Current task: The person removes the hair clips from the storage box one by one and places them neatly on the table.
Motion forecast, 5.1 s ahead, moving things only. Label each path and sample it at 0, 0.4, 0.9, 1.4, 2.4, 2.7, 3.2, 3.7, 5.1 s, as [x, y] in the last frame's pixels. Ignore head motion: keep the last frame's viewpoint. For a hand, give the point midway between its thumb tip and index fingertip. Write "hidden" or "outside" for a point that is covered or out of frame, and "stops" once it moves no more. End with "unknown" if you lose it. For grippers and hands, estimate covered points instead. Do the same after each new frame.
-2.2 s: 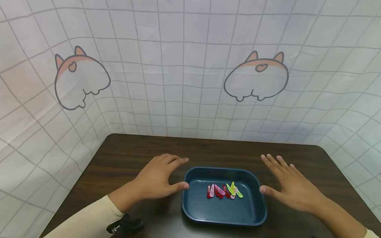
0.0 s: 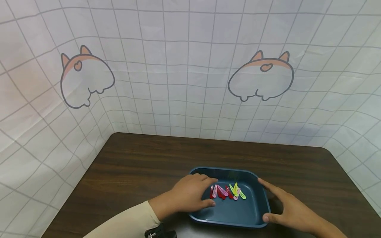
red hair clip: [211, 192] [211, 192] [211, 192] [212, 192] [214, 191] [215, 187] [212, 179] [200, 178] [181, 175]
left hand: [215, 189] [215, 189] [212, 191] [212, 191] [214, 190] [216, 186] [213, 178] [201, 177] [183, 174]

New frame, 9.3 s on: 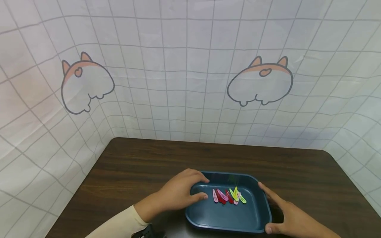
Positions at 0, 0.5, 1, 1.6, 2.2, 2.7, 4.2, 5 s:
light pink hair clip: [215, 196] [215, 196] [215, 196] [215, 196] [215, 197] [215, 199] [214, 191] [200, 184]
left hand: [207, 187] [215, 189] [216, 190] [215, 192] [215, 195] [215, 197] [215, 188] [201, 182]

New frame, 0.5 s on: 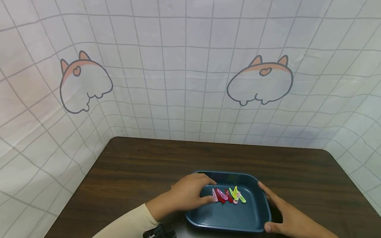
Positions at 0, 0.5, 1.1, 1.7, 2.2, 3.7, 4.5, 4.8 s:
light pink hair clip: [215, 195] [215, 195] [215, 195] [214, 196] [215, 198] [214, 191] [200, 184] [193, 182]
left hand: [215, 189] [216, 190] [215, 192] [215, 195] [215, 197] [214, 188] [201, 182] [195, 180]

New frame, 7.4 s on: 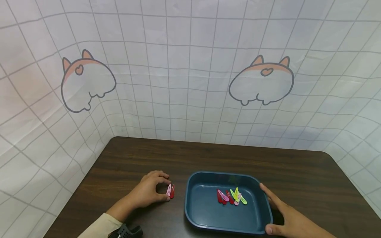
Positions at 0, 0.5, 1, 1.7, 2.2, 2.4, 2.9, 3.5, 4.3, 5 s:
left hand: [171, 188] [172, 188] [174, 183] [190, 178] [201, 181] [205, 182] [216, 188] [224, 190] [221, 191] [221, 193]

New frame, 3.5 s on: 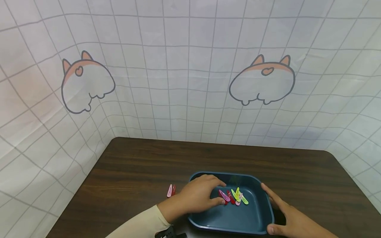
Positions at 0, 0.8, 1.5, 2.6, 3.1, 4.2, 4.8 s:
red hair clip: [220, 195] [220, 195] [221, 196] [220, 191] [223, 188] [204, 181] [191, 182]
left hand: [224, 191] [222, 191] [221, 193] [221, 190] [223, 186] [206, 180] [193, 180]

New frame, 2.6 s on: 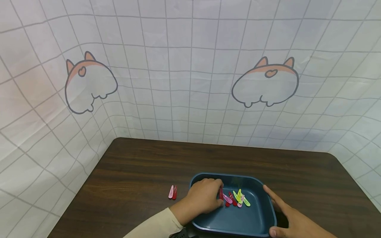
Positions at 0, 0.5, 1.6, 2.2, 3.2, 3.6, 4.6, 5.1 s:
red hair clip: [221, 194] [224, 191] [205, 183] [192, 184] [174, 186] [169, 188] [166, 192] [167, 193]
left hand: [222, 192] [225, 188] [207, 182] [194, 181] [175, 183] [172, 184] [169, 189] [169, 188]

